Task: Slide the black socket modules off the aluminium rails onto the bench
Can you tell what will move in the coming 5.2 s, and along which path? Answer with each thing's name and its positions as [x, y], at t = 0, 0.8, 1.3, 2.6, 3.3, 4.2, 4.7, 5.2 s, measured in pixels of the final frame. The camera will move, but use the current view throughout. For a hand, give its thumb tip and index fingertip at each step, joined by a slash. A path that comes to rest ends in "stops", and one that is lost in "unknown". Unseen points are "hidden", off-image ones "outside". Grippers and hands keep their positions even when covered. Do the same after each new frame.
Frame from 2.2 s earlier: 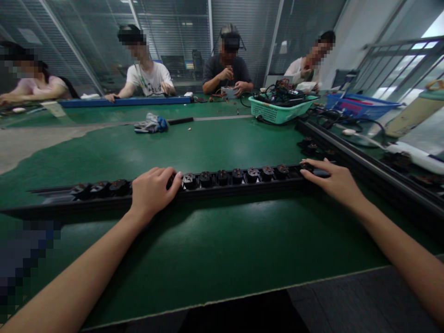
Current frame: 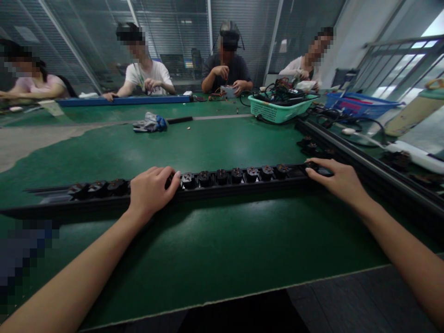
black round socket module: [312, 166] [315, 166] [318, 166] [321, 165] [325, 165] [326, 165] stops
right hand: [308, 171]/[304, 163] [312, 170]/[310, 163] [313, 169]/[311, 162] [311, 169]/[312, 162] [315, 167]/[314, 161] stops

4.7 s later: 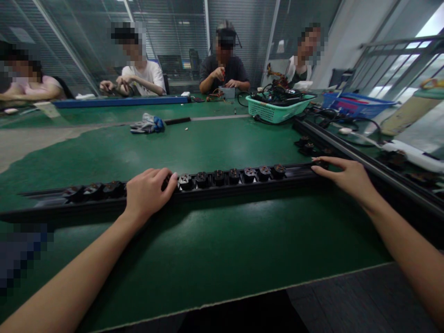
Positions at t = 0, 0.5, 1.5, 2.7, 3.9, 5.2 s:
black round socket module: [324, 166] [326, 164] [329, 164] [336, 164] [341, 164] [351, 164]
right hand: [314, 167]/[314, 159] [314, 167]/[315, 160] [317, 167]/[317, 161] [324, 166]/[323, 159] [326, 166]/[326, 160] [336, 165]/[338, 159]

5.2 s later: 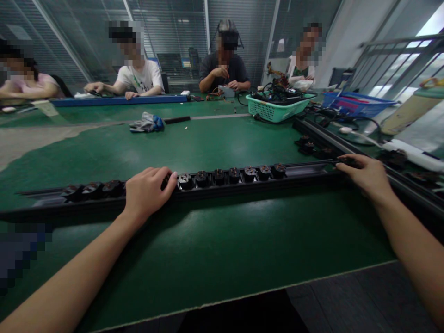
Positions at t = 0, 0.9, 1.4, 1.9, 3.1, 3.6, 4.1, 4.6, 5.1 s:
black round socket module: [350, 163] [360, 163] hidden hidden hidden hidden hidden hidden hidden
right hand: [335, 164]/[338, 158] [345, 161]/[345, 157] [348, 157]/[344, 170] [349, 153]/[334, 158] [276, 172]/[277, 168] [275, 173]/[275, 169] [278, 175]/[277, 166] stops

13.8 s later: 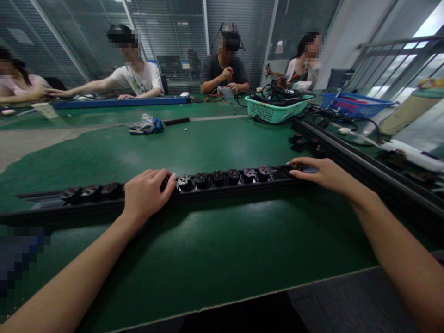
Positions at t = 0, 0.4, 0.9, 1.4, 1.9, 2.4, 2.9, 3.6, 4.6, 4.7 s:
black round socket module: [298, 167] [298, 167] [300, 167] [302, 167] [303, 168] [304, 167] [304, 167] [304, 166] [308, 166] [308, 166]
right hand: [291, 173]/[288, 167] [291, 173]/[287, 166] [293, 173]/[289, 165] [293, 173]/[290, 166] [295, 175]/[292, 166] [293, 173]/[293, 167] [294, 171]/[291, 166] [295, 170]/[292, 165] [299, 170]/[298, 167] [299, 169]/[299, 167]

